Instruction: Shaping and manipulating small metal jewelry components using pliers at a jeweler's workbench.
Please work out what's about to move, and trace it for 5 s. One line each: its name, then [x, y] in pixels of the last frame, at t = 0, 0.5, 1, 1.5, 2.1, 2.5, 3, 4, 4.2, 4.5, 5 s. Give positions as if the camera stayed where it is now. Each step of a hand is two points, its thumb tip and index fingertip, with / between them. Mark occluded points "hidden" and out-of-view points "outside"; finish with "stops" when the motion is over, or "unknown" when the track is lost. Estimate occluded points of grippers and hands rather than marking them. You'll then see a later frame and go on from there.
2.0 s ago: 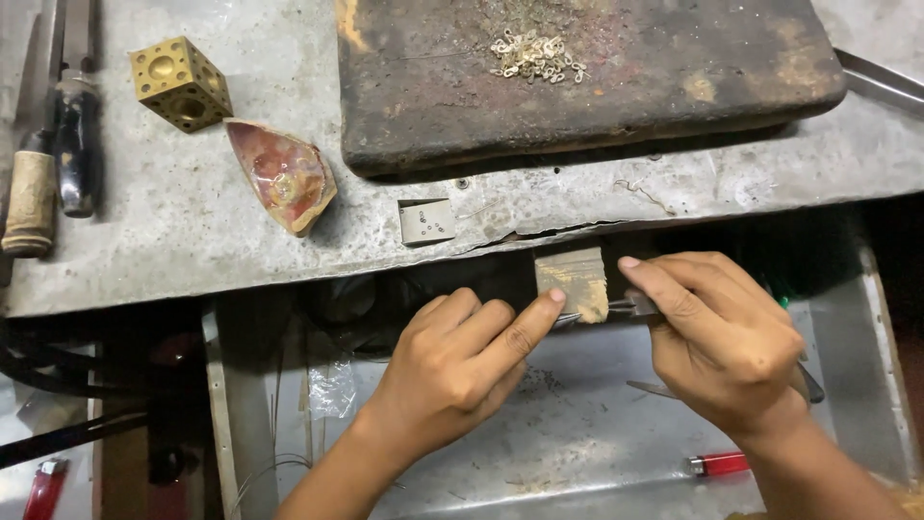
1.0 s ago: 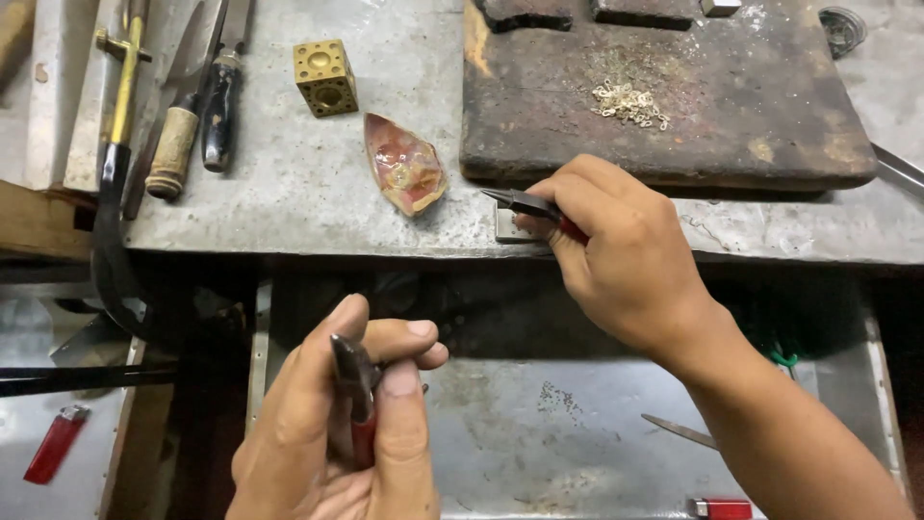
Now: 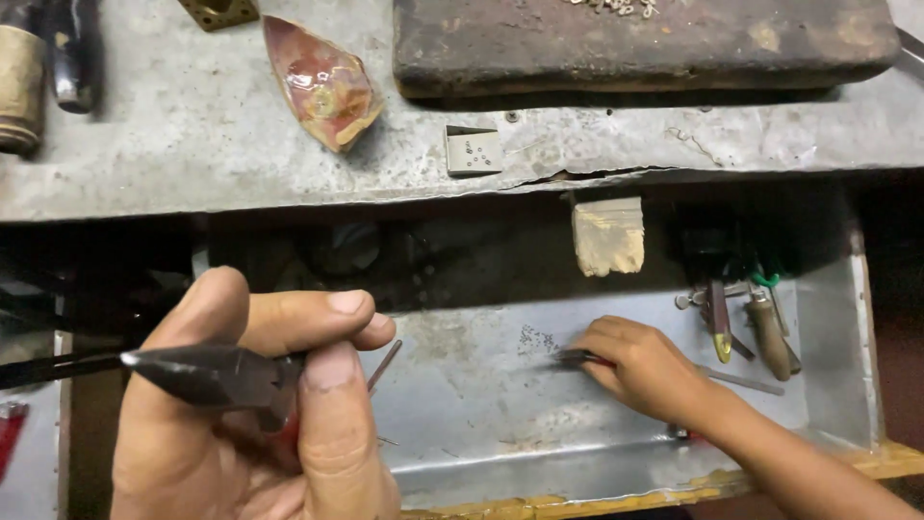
red-handled pointed pliers: [253, 384] [375, 337] [586, 259] [593, 260] [592, 261] [585, 266] [588, 268] [618, 321] [612, 331] [622, 361] [621, 380]
red-handled flat-nose pliers: [580, 358] [550, 378] [689, 274] [666, 262] [665, 261] [680, 262] [647, 265] [684, 303] [726, 312] [690, 328] [692, 336]
left hand: [322, 345]/[219, 271] [395, 302]/[365, 244] [528, 277]/[574, 235] [548, 275]/[581, 241] [544, 273]/[583, 237] [546, 269]/[582, 239] [554, 271]/[581, 242] [558, 347]/[636, 289] [564, 354]/[643, 297] [577, 381]/[665, 324] [581, 405]/[681, 342]
right hand: [582, 364]/[568, 352] [566, 375]/[565, 369] [654, 263]/[646, 268] [629, 257]/[627, 252] [626, 256]/[625, 251] [683, 227]/[661, 212] [703, 228]/[640, 213] [686, 252]/[658, 246] [669, 296]/[660, 274] [663, 283]/[664, 274] [684, 302]/[667, 282]

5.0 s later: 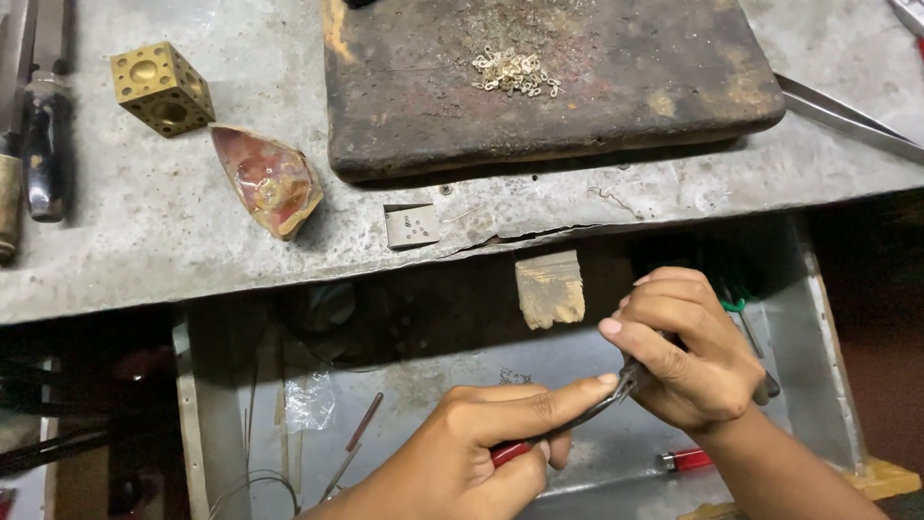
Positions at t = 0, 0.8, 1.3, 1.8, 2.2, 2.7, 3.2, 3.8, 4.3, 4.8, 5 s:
red-handled pointed pliers: [566, 425] [568, 422] [593, 380] [606, 442] [638, 505] [610, 492] [345, 458] [369, 443] [417, 405] [528, 308] [528, 309]
red-handled flat-nose pliers: [631, 376] [632, 373] [673, 362] [637, 274] [427, 205] [531, 180] [573, 350] [540, 405] [530, 407] [625, 313] [601, 300]
left hand: [533, 451]/[615, 384] [548, 450]/[614, 384] [523, 403]/[590, 354] [580, 474]/[600, 407] [603, 499]/[621, 476] outside/[601, 457] [373, 430]/[342, 381] [391, 412]/[364, 371] [423, 394]/[420, 342] [478, 337]/[518, 291] [471, 329]/[516, 291]
right hand: [621, 343]/[604, 324] [625, 341]/[606, 320] [620, 370]/[613, 362] [587, 259]/[590, 286] [434, 210]/[420, 210] [484, 176]/[488, 202] [537, 353]/[539, 345] [551, 408]/[542, 393] [549, 398]/[543, 396] [586, 310]/[575, 310] [565, 301]/[560, 300]

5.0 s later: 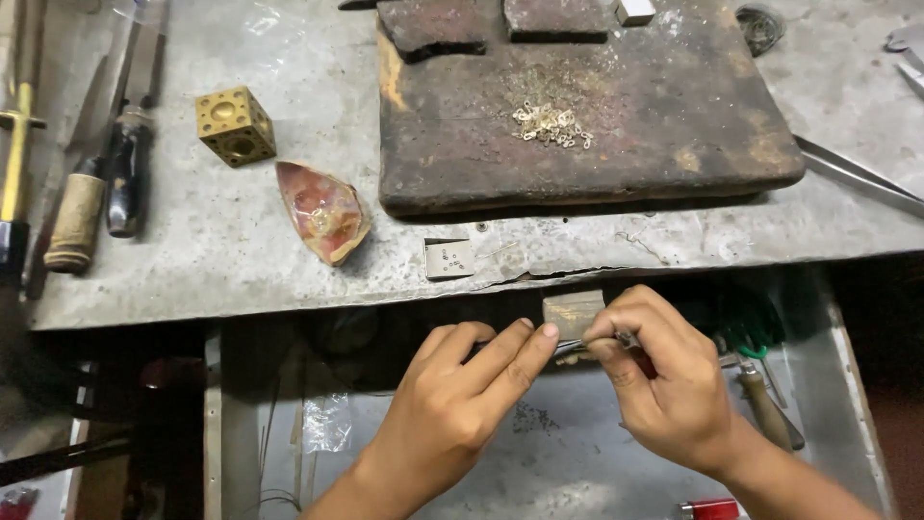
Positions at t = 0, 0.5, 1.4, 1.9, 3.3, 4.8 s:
red-handled pointed pliers: [560, 348] [556, 347] [561, 349] [562, 349] [564, 347] [538, 432]
red-handled flat-nose pliers: [631, 344] [631, 348] [627, 344] [618, 345] [616, 346] [468, 250]
left hand: [504, 365]/[549, 331] [510, 368]/[548, 330] [525, 352]/[555, 328] [522, 346]/[556, 325] [521, 346]/[560, 323] [476, 468]/[540, 410]
right hand: [596, 342]/[590, 341] [592, 340]/[589, 338] [662, 298]/[617, 296] [658, 305]/[605, 300] [670, 309]/[606, 300] [499, 250]/[460, 239]

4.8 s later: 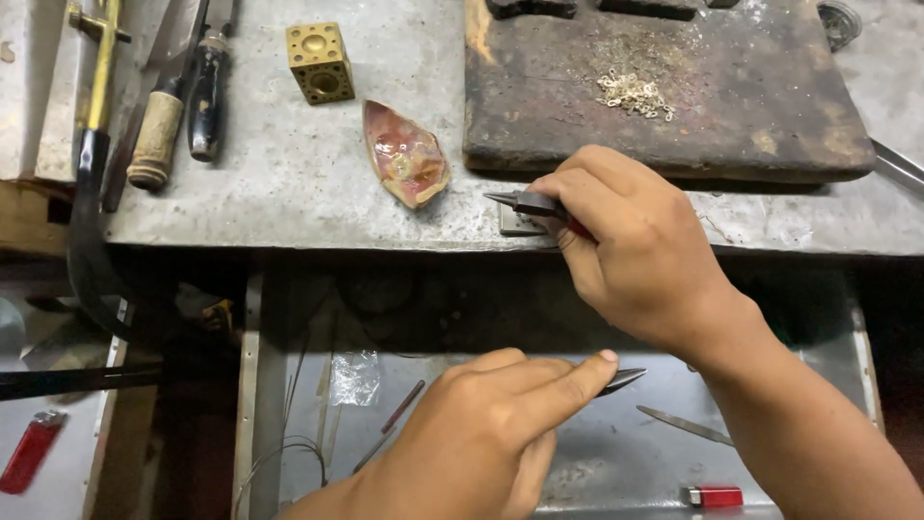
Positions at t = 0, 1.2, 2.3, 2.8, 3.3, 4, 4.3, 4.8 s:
red-handled pointed pliers: [606, 384] [517, 333] [628, 315] [626, 316] [630, 360] [636, 372] [637, 372] [621, 327]
red-handled flat-nose pliers: [546, 208] [580, 411] [691, 328] [698, 325] [737, 347] [751, 337] [749, 339] [697, 310]
left hand: [538, 416]/[613, 363] [505, 327]/[528, 278] [588, 327]/[622, 301] [587, 328]/[619, 299] [592, 373]/[651, 333] [600, 383]/[662, 343] [601, 380]/[663, 341] [569, 331]/[622, 301]
right hand: [575, 211]/[541, 196] [586, 419]/[586, 400] [656, 317]/[656, 310] [659, 313]/[652, 309] [671, 348]/[677, 341] [691, 349]/[685, 353] [687, 348]/[684, 354] [738, 282]/[689, 273]

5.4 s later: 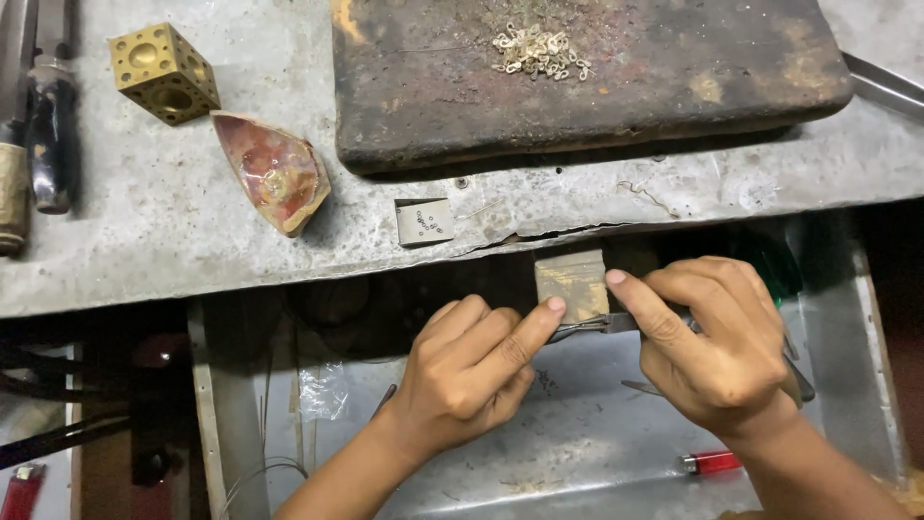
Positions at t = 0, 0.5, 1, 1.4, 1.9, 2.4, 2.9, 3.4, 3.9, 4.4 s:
red-handled pointed pliers: [560, 332] [560, 330] [558, 324] [554, 320] [542, 328] [586, 422] [592, 417] [593, 414] [595, 431] [594, 430]
red-handled flat-nose pliers: [621, 322] [618, 322] [615, 320] [639, 305] [688, 331] [707, 373] [711, 367] [717, 364] [663, 383] [657, 385]
left hand: [523, 341]/[555, 303] [526, 340]/[553, 301] [524, 341]/[549, 299] [507, 341]/[554, 294] [510, 358]/[557, 295] [551, 429]/[621, 385] [555, 424]/[625, 380] [559, 423]/[621, 378] [578, 443]/[639, 388] [570, 441]/[636, 393]
right hand: [680, 282]/[615, 274] [685, 293]/[615, 274] [679, 293]/[610, 274] [670, 283]/[624, 265] [628, 321]/[625, 304] [638, 389]/[636, 378] [652, 400]/[650, 391] [651, 387]/[652, 377] [655, 346]/[635, 328] [658, 350]/[625, 335]

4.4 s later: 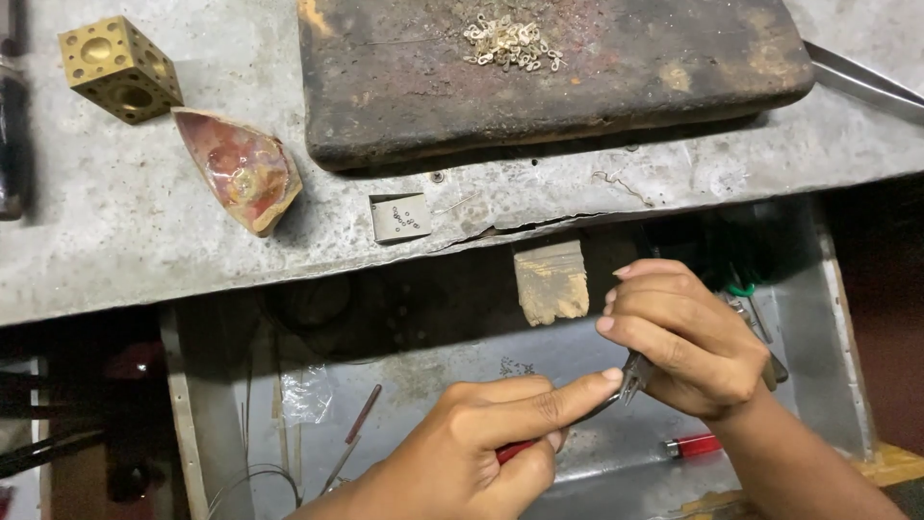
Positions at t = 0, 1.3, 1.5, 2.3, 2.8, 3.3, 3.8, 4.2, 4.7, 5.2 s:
red-handled pointed pliers: [575, 419] [561, 375] [581, 403] [452, 346] [397, 363] [410, 367] [470, 346] [531, 301] [537, 311] [541, 306]
red-handled flat-nose pliers: [635, 371] [702, 337] [608, 276] [650, 317] [518, 351] [494, 367] [589, 396] [646, 274] [637, 284] [633, 287]
left hand: [552, 431]/[615, 380] [524, 397]/[562, 350] [569, 424]/[586, 375] [430, 370]/[439, 330] [402, 353]/[392, 317] [415, 359]/[410, 320] [440, 366]/[461, 330] [472, 329]/[526, 280] [504, 350]/[524, 290] [514, 323]/[529, 284]
right hand: [635, 337]/[603, 324] [641, 342]/[634, 338] [561, 282]/[571, 279] [594, 316]/[598, 324] [527, 356]/[514, 344] [516, 361]/[517, 363] [584, 409]/[560, 380] [613, 279]/[603, 282] [597, 287]/[588, 289] [590, 289]/[579, 292]

